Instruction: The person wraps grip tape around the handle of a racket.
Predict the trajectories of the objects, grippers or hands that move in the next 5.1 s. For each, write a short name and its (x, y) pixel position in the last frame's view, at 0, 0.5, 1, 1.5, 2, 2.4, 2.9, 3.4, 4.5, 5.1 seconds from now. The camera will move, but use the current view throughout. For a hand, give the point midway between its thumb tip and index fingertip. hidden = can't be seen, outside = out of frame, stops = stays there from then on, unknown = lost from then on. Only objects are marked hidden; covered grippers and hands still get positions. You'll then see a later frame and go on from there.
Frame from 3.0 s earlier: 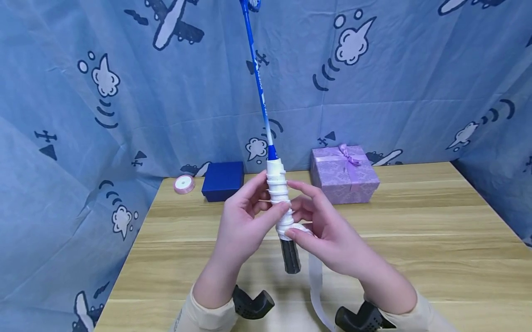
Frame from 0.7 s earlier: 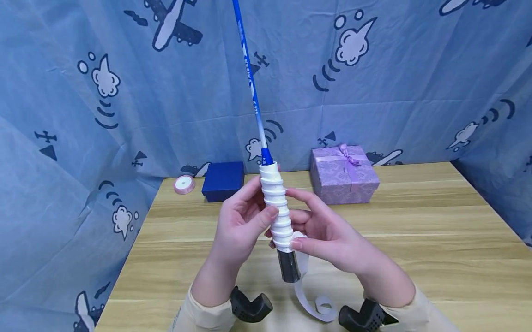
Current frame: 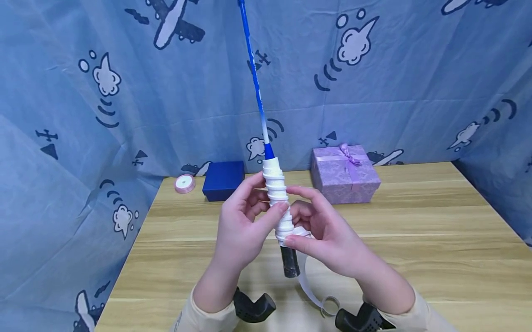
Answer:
blue badminton racket: (269, 149) (260, 149) (260, 148) (256, 149) (263, 147) (259, 147) (253, 151) (252, 148) (261, 143) (265, 143)
white grip tape: (279, 206) (277, 207) (277, 207) (276, 202) (276, 206) (276, 207) (272, 203) (272, 206) (278, 195) (278, 200)

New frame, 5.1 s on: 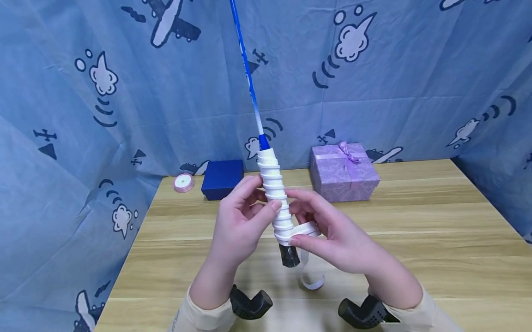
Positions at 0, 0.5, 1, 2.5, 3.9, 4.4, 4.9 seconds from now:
blue badminton racket: (263, 141) (251, 139) (249, 141) (250, 137) (265, 132) (264, 127) (253, 129)

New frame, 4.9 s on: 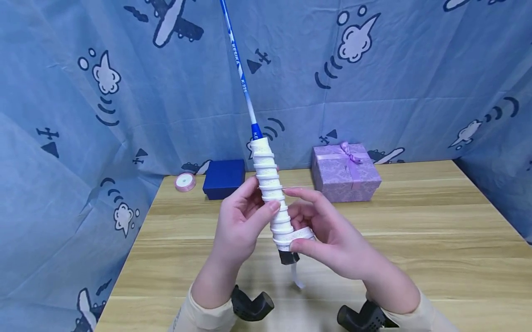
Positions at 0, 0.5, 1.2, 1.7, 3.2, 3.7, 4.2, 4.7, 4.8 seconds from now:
blue badminton racket: (256, 130) (259, 131) (262, 124) (258, 129) (251, 128) (250, 130) (230, 134) (244, 129) (246, 127)

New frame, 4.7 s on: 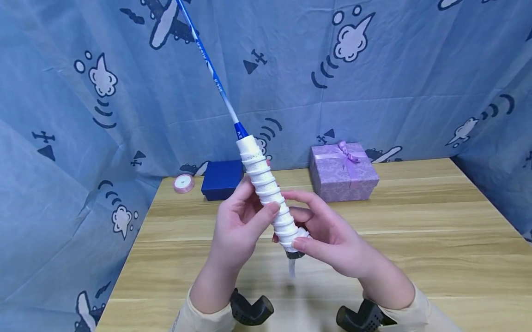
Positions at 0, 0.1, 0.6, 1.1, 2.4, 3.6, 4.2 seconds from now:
left hand: (285, 186) (283, 187) (278, 184) (283, 188) (273, 184) (279, 182) (280, 187)
right hand: (295, 217) (293, 216) (291, 221) (291, 224) (293, 229) (295, 221) (291, 223)

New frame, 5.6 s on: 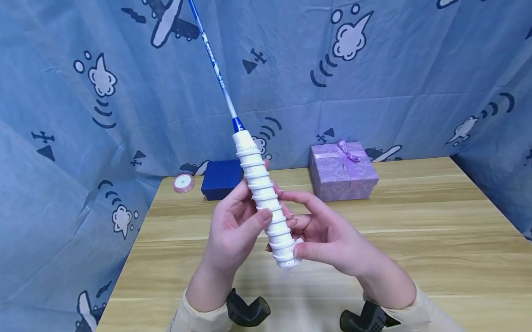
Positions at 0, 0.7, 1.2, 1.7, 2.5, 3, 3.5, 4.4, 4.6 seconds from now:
blue badminton racket: (238, 124) (253, 113) (247, 113) (241, 113) (235, 116) (239, 116) (262, 110) (251, 110) (251, 111)
white grip tape: (267, 199) (269, 185) (266, 184) (266, 185) (260, 186) (260, 189) (269, 187) (266, 184) (267, 183)

